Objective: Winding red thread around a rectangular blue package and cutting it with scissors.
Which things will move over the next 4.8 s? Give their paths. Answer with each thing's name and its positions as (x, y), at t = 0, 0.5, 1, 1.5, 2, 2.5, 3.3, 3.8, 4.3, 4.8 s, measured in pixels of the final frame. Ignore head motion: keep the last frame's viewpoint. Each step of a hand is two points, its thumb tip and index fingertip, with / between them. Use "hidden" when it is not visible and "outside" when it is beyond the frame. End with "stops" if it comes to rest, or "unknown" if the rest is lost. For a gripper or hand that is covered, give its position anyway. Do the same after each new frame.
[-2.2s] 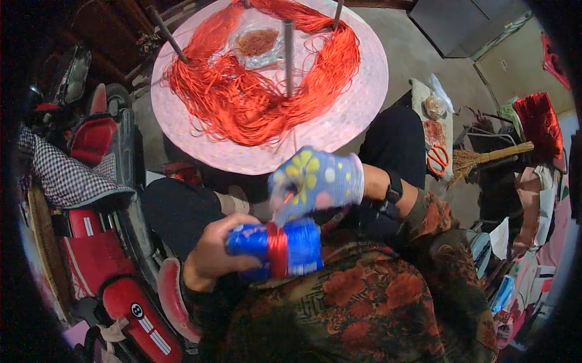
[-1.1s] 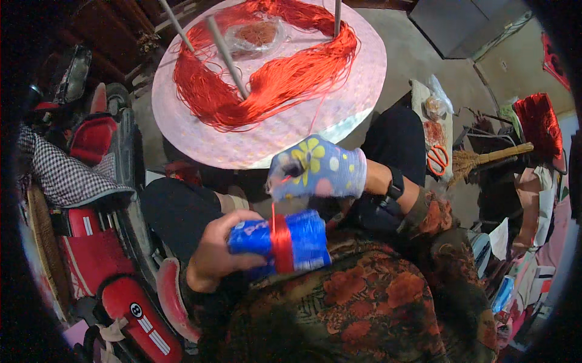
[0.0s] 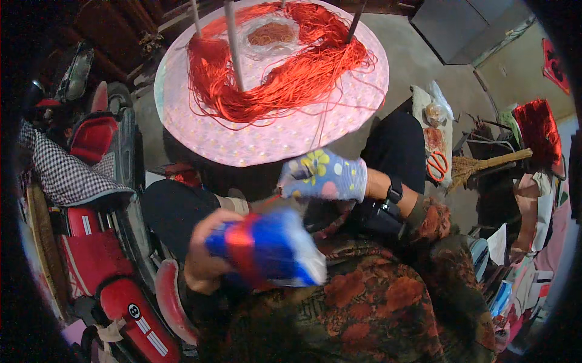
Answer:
rectangular blue package: (264, 250) (265, 261) (280, 246) (272, 236) (250, 208) (191, 185) (234, 308) (160, 340) (106, 170) (228, 312)
skein of red thread: (271, 91) (267, 90) (281, 100) (271, 111) (270, 110) (262, 107) (262, 97) (262, 115) (269, 113) (278, 94)
round pink turntable with posts: (272, 69) (272, 70) (275, 71) (273, 79) (272, 78) (273, 76) (263, 77) (270, 74) (276, 75) (286, 65)
left hand: (243, 253)/(240, 216) (233, 254)/(246, 216) (262, 256)/(259, 221) (267, 243)/(259, 216) (245, 221)/(233, 194) (178, 214)/(186, 185) (197, 271)/(222, 238) (172, 307)/(180, 297) (95, 201)/(95, 185) (187, 276)/(212, 249)
right hand: (285, 195)/(285, 193) (294, 184)/(288, 177) (287, 207)/(287, 192) (291, 227)/(295, 214) (296, 230)/(293, 222) (302, 210)/(298, 203) (272, 194)/(270, 185) (292, 218)/(287, 210) (329, 199)/(328, 191) (329, 158)/(327, 155)

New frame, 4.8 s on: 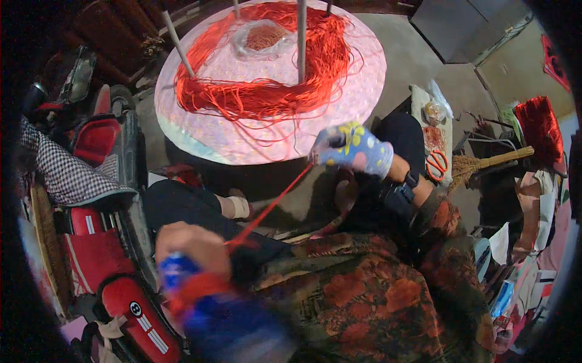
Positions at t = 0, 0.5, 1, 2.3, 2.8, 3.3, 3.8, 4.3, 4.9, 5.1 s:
rectangular blue package: (218, 313) (260, 229) (274, 235) (239, 292) (270, 248) (274, 242) (245, 215) (237, 204) (271, 239) (230, 244)
skein of red thread: (264, 98) (256, 94) (262, 97) (261, 111) (250, 117) (255, 103) (250, 109) (253, 96) (261, 108) (263, 106)
round pink turntable with posts: (270, 69) (254, 73) (258, 75) (258, 79) (256, 82) (259, 75) (254, 77) (255, 77) (256, 79) (261, 79)
left hand: (178, 278)/(202, 251) (250, 249)/(241, 214) (263, 249)/(254, 217) (191, 274)/(204, 227) (251, 261)/(246, 222) (258, 255)/(253, 225) (243, 232)/(235, 205) (230, 221)/(215, 197) (256, 247)/(249, 214) (216, 240)/(212, 200)
right hand: (317, 159)/(315, 156) (287, 195)/(272, 178) (279, 198)/(274, 187) (291, 177)/(288, 165) (275, 193)/(274, 186) (280, 212)/(275, 205) (277, 231)/(276, 222) (294, 247)/(284, 243) (280, 218)/(274, 208) (289, 194)/(288, 195)

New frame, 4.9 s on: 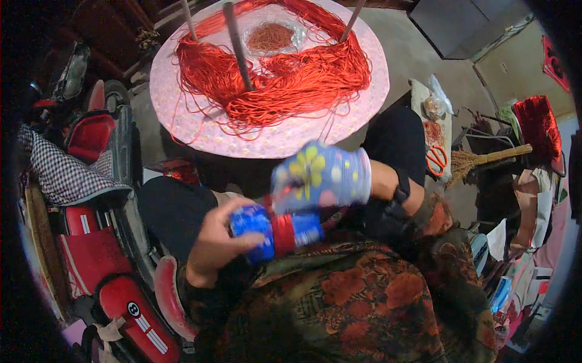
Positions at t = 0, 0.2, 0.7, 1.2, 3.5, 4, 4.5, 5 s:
rectangular blue package: (276, 232) (235, 237) (263, 268) (276, 235) (182, 173) (230, 176) (240, 257) (281, 236)
skein of red thread: (273, 95) (274, 95) (267, 103) (270, 105) (265, 93) (270, 102) (266, 102) (261, 110)
round pink turntable with posts: (270, 65) (273, 66) (273, 70) (271, 72) (257, 78) (257, 85) (257, 82) (264, 71)
left hand: (260, 239)/(254, 206) (221, 232)/(217, 189) (247, 276)/(262, 235) (261, 239)/(256, 211) (184, 209)/(184, 177) (208, 196)/(208, 175) (227, 262)/(242, 224) (264, 247)/(262, 214)
right hand: (288, 211)/(282, 200) (297, 186)/(295, 187) (295, 186)/(294, 180) (279, 215)/(283, 204) (312, 206)/(307, 205) (301, 227)/(299, 219) (303, 173)/(296, 173) (296, 212)/(292, 193)

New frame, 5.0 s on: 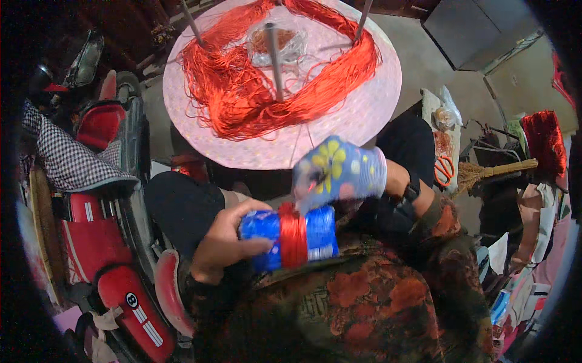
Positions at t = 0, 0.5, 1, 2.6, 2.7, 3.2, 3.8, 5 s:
rectangular blue package: (289, 237) (258, 190) (144, 198) (257, 203) (276, 245) (285, 253) (268, 264) (289, 224)
skein of red thread: (277, 111) (276, 101) (275, 114) (277, 89) (284, 88) (288, 97) (287, 101) (272, 108)
round pink turntable with posts: (282, 73) (279, 70) (274, 79) (277, 70) (280, 67) (286, 67) (288, 72) (271, 89)
left hand: (271, 246)/(271, 214) (245, 201)/(233, 179) (145, 208)/(161, 191) (241, 216)/(231, 191) (250, 256)/(259, 217) (253, 246)/(266, 215) (236, 264)/(249, 228) (270, 227)/(272, 202)
right hand: (307, 213)/(304, 195) (319, 224)/(314, 209) (320, 195)/(318, 194) (323, 206)/(309, 196) (301, 162)/(298, 160) (306, 180)/(306, 179) (321, 171)/(317, 169) (310, 161)/(310, 155)

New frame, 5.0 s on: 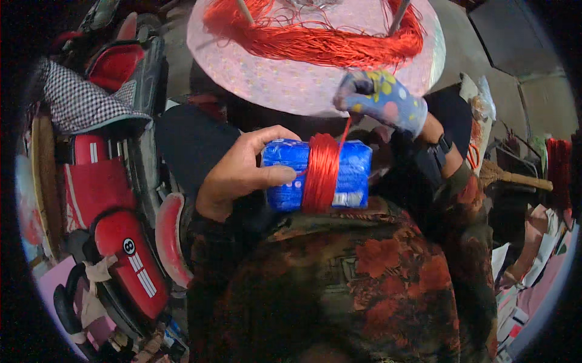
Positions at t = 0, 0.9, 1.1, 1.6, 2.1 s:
rectangular blue package: (316, 174) (259, 239) (209, 103) (251, 112) (275, 146)
skein of red thread: (314, 47) (316, 41) (318, 41) (323, 37) (324, 27)
round pink turntable with posts: (316, 27) (315, 20) (316, 17) (330, 13) (322, 11)
left hand: (296, 174)/(300, 148) (242, 175)/(281, 144) (183, 125)/(200, 100) (187, 127)/(230, 101) (224, 163)/(242, 121)
right hand: (348, 110)/(347, 105) (356, 129)/(352, 129) (356, 178)/(353, 175) (346, 165)/(341, 161) (353, 130)/(347, 126)

